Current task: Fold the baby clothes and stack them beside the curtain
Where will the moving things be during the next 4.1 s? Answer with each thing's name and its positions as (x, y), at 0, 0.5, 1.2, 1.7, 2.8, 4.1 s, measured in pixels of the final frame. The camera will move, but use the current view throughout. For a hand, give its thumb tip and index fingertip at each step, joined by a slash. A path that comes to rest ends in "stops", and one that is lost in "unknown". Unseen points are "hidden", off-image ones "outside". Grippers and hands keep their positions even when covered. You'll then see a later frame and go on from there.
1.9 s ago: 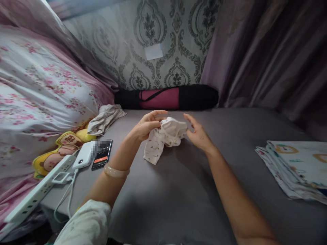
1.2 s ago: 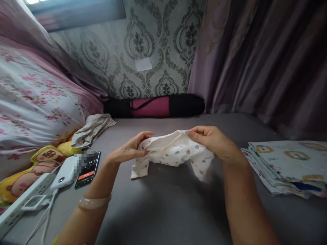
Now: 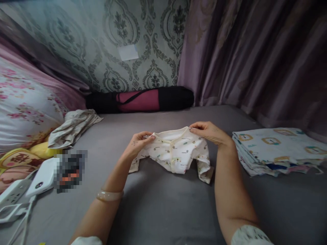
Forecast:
white patterned baby shirt: (174, 150) (166, 149) (157, 144) (152, 131) (160, 168) (158, 149)
left hand: (155, 137)/(154, 136) (149, 134)/(147, 136) (125, 128)/(129, 129) (112, 107)/(115, 109) (142, 139)/(142, 141) (150, 125)/(150, 123)
right hand: (190, 131)/(187, 131) (185, 131)/(187, 132) (184, 119)/(181, 121) (185, 101)/(185, 103) (178, 138)/(179, 139) (182, 122)/(184, 131)

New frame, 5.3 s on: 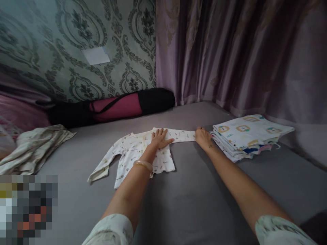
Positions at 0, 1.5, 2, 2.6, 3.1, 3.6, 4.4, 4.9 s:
left hand: (174, 139)/(167, 130) (101, 157)/(97, 156) (105, 167)/(98, 169) (81, 168)/(85, 164) (87, 159)/(85, 162) (85, 157)/(80, 158) (120, 176)/(115, 183) (122, 175)/(115, 176)
right hand: (199, 132)/(198, 131) (178, 133)/(177, 126) (126, 142)/(125, 139) (121, 146)/(123, 138) (119, 147)/(122, 138) (117, 147)/(121, 139) (171, 155)/(176, 159) (170, 161)/(172, 160)

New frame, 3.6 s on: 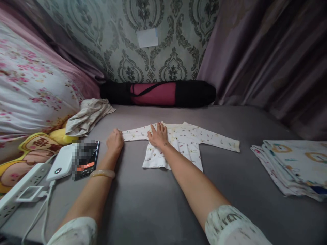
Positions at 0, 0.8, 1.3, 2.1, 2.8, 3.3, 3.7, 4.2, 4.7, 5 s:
left hand: (122, 132)/(118, 132) (149, 159)/(143, 163) (151, 158)/(145, 158) (146, 157)/(145, 152) (207, 171)/(203, 168) (209, 173)/(207, 173) (217, 193)/(212, 186) (175, 158)/(176, 151) (176, 159)/(172, 147) (177, 159)/(172, 148)
right hand: (148, 132)/(152, 124) (201, 156)/(204, 162) (199, 162)/(201, 162) (203, 166)/(197, 158) (206, 142)/(200, 141) (206, 141)/(202, 142) (182, 142)/(184, 134) (182, 123)/(183, 126) (179, 124)/(176, 124) (182, 126)/(181, 122)

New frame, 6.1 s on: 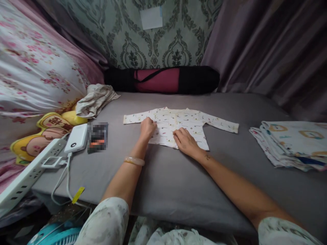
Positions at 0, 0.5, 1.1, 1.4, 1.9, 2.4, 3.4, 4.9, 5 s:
left hand: (153, 124)/(154, 124) (155, 124)/(150, 123) (167, 142)/(171, 141) (173, 149)/(172, 146) (178, 148)/(176, 146) (177, 145)/(175, 147) (179, 140)/(178, 133) (175, 127)/(163, 121) (175, 127)/(163, 121)
right hand: (175, 137)/(173, 137) (176, 140)/(173, 134) (178, 148)/(176, 144) (179, 143)/(177, 143) (180, 136)/(179, 137) (180, 135)/(179, 137) (181, 135)/(181, 127) (162, 114)/(162, 110) (162, 114)/(162, 110)

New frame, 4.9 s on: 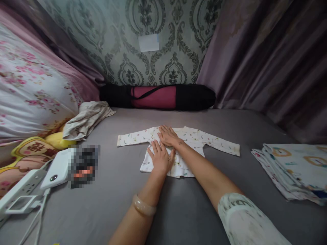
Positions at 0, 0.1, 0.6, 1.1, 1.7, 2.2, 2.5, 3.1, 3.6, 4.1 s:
left hand: (173, 150)/(160, 142) (173, 150)/(160, 142) (178, 150)/(169, 141) (189, 159)/(185, 149) (194, 139)/(196, 138) (199, 138)/(199, 133) (201, 141)/(198, 132) (206, 147)/(202, 133) (206, 147)/(202, 133) (184, 127)/(182, 128)
right hand: (158, 134)/(159, 128) (159, 134)/(159, 128) (185, 132)/(187, 126) (199, 138)/(200, 133) (232, 147)/(232, 146) (236, 135)/(233, 133) (236, 138)/(233, 137) (230, 125)/(228, 123) (214, 123)/(214, 122) (204, 124)/(203, 122)

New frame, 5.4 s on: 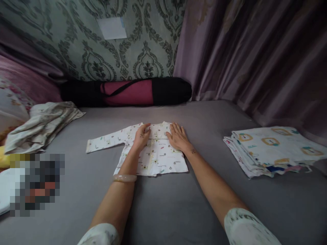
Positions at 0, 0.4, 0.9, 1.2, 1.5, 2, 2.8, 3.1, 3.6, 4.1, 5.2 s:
left hand: (150, 130)/(151, 124) (148, 131)/(150, 124) (147, 131)/(150, 128) (147, 131)/(148, 130) (146, 136)/(144, 129) (145, 143)/(145, 135) (140, 141)/(142, 135) (141, 141)/(144, 136) (138, 141)/(141, 134) (140, 141)/(142, 135) (107, 138)/(108, 135)

